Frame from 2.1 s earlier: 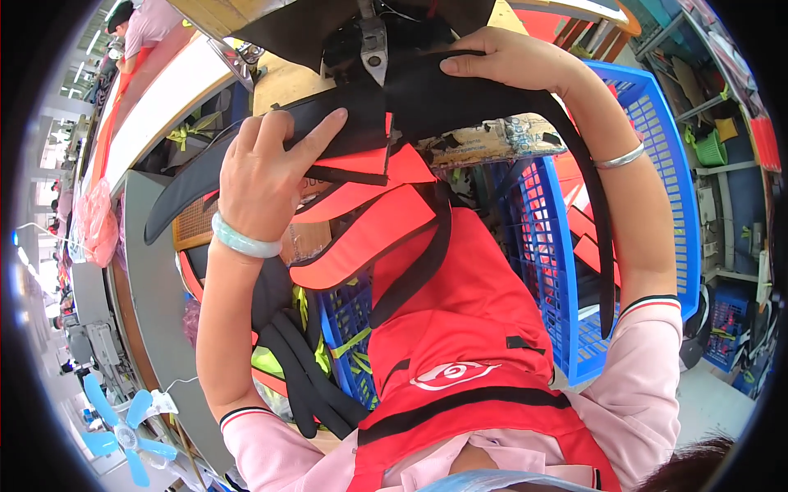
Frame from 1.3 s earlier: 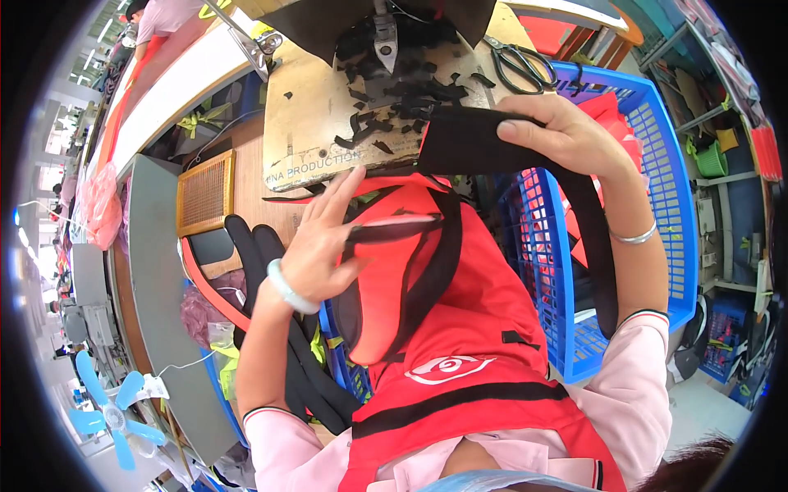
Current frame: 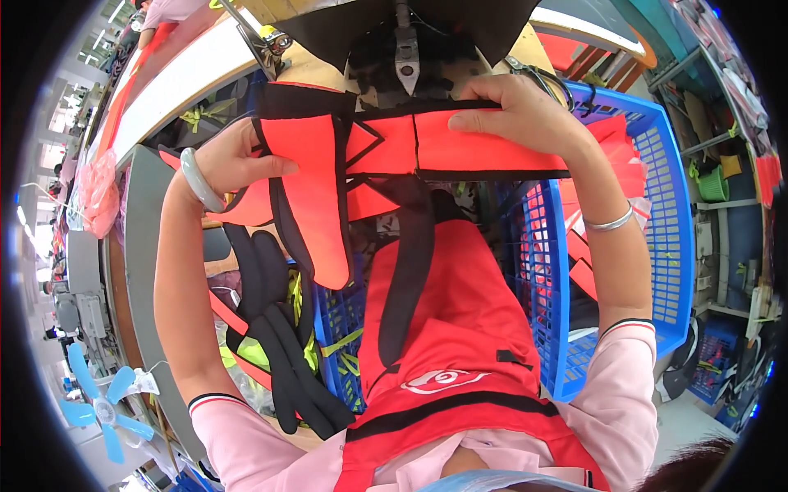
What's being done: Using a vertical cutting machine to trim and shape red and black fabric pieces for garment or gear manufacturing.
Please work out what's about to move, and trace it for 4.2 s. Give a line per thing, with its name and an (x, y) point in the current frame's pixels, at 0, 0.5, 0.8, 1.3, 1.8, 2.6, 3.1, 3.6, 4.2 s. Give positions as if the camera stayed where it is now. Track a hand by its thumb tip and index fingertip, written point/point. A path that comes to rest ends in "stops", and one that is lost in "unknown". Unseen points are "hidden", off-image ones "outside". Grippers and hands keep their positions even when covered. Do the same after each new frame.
bunch of red and black fabric straps: (318, 172) (315, 156) (309, 155) (288, 209) (270, 304) (301, 272) (330, 195) (312, 167) (313, 161)
red and black fabric strap: (505, 145) (501, 122) (499, 128) (518, 231) (463, 332) (558, 240) (549, 167) (534, 142) (531, 136)
left hand: (291, 172)/(306, 145) (290, 142)/(304, 113) (286, 144)/(300, 116) (240, 249)/(247, 210) (233, 359)/(228, 336) (273, 292)/(277, 267) (293, 226)/(290, 224) (274, 186)/(272, 185) (273, 179)/(272, 176)
right hand: (456, 123)/(469, 109) (452, 96)/(467, 92) (453, 102)/(472, 98) (491, 218)/(488, 196) (410, 339)/(411, 323) (521, 225)/(516, 203) (514, 148)/(510, 127) (497, 124)/(490, 103) (491, 111)/(487, 89)

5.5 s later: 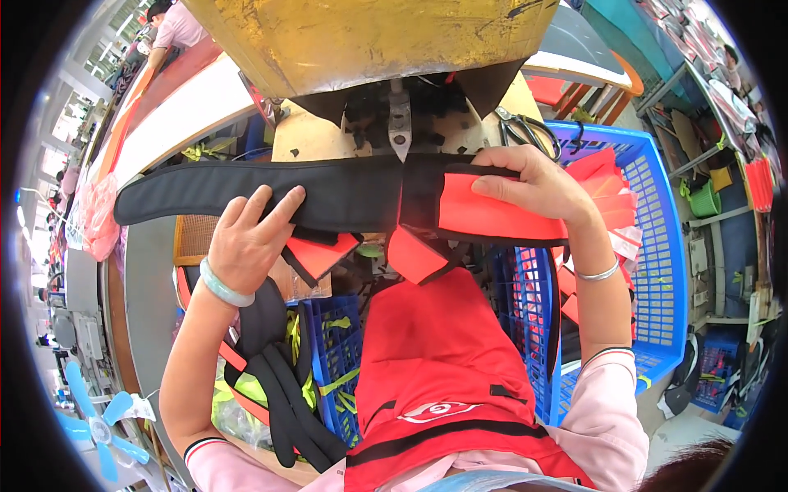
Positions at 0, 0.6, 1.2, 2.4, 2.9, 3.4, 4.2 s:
bunch of red and black fabric straps: (308, 209) (304, 201) (300, 201) (254, 296) (322, 330) (367, 337) (378, 396)
red and black fabric strap: (511, 209) (510, 195) (509, 192) (530, 274) (537, 331) (561, 377) (601, 354)
left hand: (280, 230)/(275, 230) (282, 219)/(279, 217) (279, 210)/(277, 206) (270, 353)/(256, 321) (331, 355)/(345, 271) (328, 376)/(331, 324) (353, 393)/(393, 352)
right hand: (477, 189)/(476, 182) (479, 173)/(477, 164) (478, 170)/(472, 157) (511, 254)/(506, 246) (528, 311)/(519, 304) (575, 376)/(564, 365) (612, 347)/(578, 316)

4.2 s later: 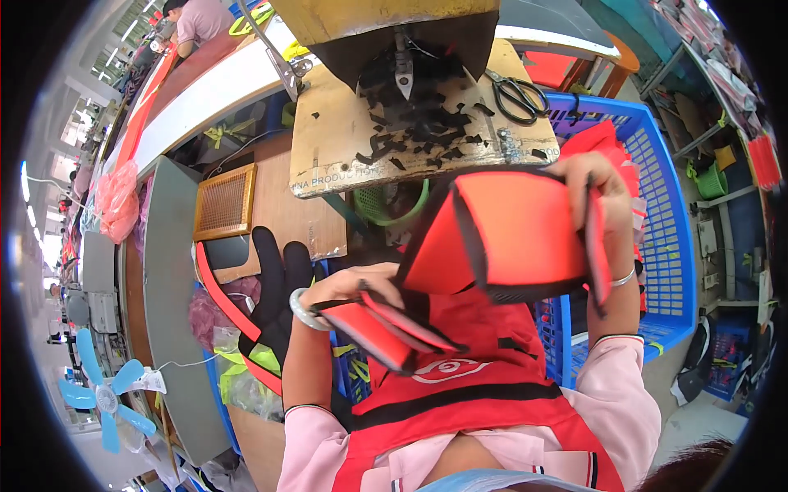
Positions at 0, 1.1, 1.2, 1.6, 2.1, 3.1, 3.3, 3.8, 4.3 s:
bunch of red and black fabric straps: (388, 322) (314, 152) (314, 147) (309, 143) (290, 158) (304, 145) (302, 143) stops
red and black fabric strap: (593, 240) (520, 148) (519, 143) (514, 135) (581, 169) hidden hidden hidden hidden
left hand: (364, 314)/(404, 281) (289, 170)/(296, 147) (290, 164)/(298, 146) (281, 160)/(285, 141) (263, 186)/(268, 163) (267, 187)/(270, 163) (267, 186)/(265, 166) (270, 185)/(264, 172) (273, 187)/(272, 177)
right hand: (600, 223)/(567, 210) (492, 136)/(496, 127) (492, 131)/(496, 123) (490, 123)/(499, 114) (571, 163)/(589, 153) (432, 112)/(438, 111) (430, 106)/(434, 105) (430, 103)/(435, 100) (427, 97)/(430, 95)

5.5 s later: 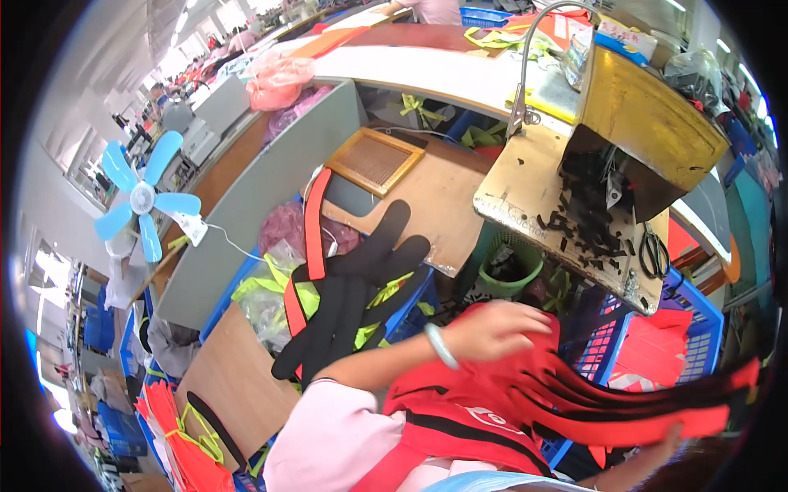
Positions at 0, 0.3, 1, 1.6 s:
bunch of red and black fabric straps: (628, 412) (655, 435) hidden hidden
black padded strap with red underside: (359, 295) (359, 295) (364, 295) (378, 345)
left hand: (525, 344)/(543, 330) (378, 304)/(369, 279) (374, 297)/(376, 288) (380, 319)/(373, 313)
right hand: (662, 419)/(674, 403) (681, 425)/(702, 417) (594, 387)/(602, 375) (450, 363)/(449, 356)

